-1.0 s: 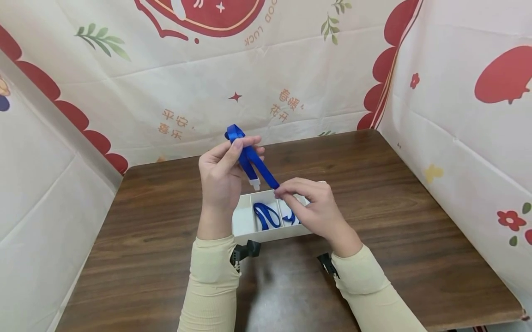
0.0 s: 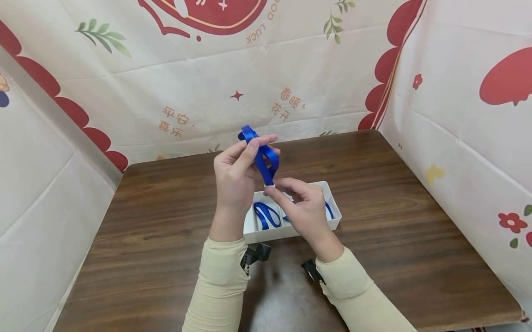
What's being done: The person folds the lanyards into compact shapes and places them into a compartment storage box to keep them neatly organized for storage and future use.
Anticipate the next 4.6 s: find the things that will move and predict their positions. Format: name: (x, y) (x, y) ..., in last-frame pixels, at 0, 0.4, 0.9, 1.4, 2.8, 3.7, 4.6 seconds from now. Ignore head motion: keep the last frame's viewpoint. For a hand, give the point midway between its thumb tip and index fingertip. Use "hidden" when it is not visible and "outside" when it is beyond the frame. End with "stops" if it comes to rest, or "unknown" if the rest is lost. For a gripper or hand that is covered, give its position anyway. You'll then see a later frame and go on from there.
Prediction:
blue lanyard with white clip: (261, 157) (241, 157) (241, 165) (242, 169) (249, 177) (255, 161) (261, 157)
left hand: (270, 138) (246, 122) (235, 116) (234, 121) (258, 132) (254, 123) (264, 131)
right hand: (276, 188) (274, 203) (270, 217) (273, 219) (271, 233) (286, 215) (285, 211)

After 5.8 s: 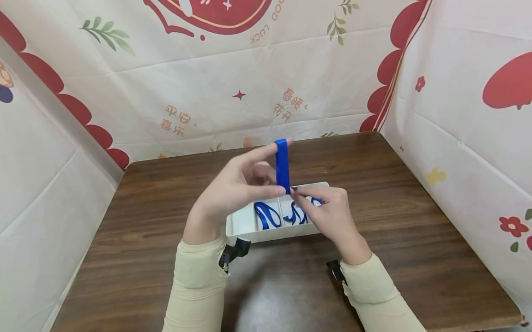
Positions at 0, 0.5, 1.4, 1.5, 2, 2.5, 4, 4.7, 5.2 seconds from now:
blue lanyard with white clip: (283, 168) (307, 190) (305, 195) (305, 196) (297, 183) (288, 181) (290, 174) (285, 175) (281, 174)
left hand: (297, 164) (318, 186) (319, 190) (316, 189) (302, 174) (296, 161) (300, 157) (289, 151) (286, 151)
right hand: (302, 194) (315, 183) (315, 183) (315, 182) (310, 186) (297, 199) (295, 189) (293, 193) (294, 195)

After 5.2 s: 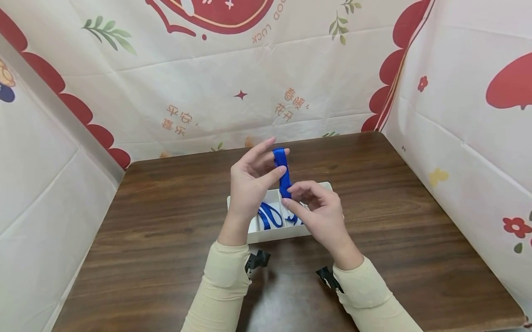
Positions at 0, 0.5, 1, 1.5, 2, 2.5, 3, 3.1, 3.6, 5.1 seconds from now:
blue lanyard with white clip: (283, 174) (284, 175) (287, 178) (290, 185) (300, 181) (302, 184) (299, 187) (298, 186) (285, 179) hidden
left hand: (289, 151) (290, 154) (295, 158) (298, 162) (302, 171) (303, 173) (302, 182) (302, 181) (270, 179) unknown
right hand: (296, 195) (295, 196) (295, 201) (297, 200) (310, 180) (309, 186) (306, 192) (305, 191) (294, 182) unknown

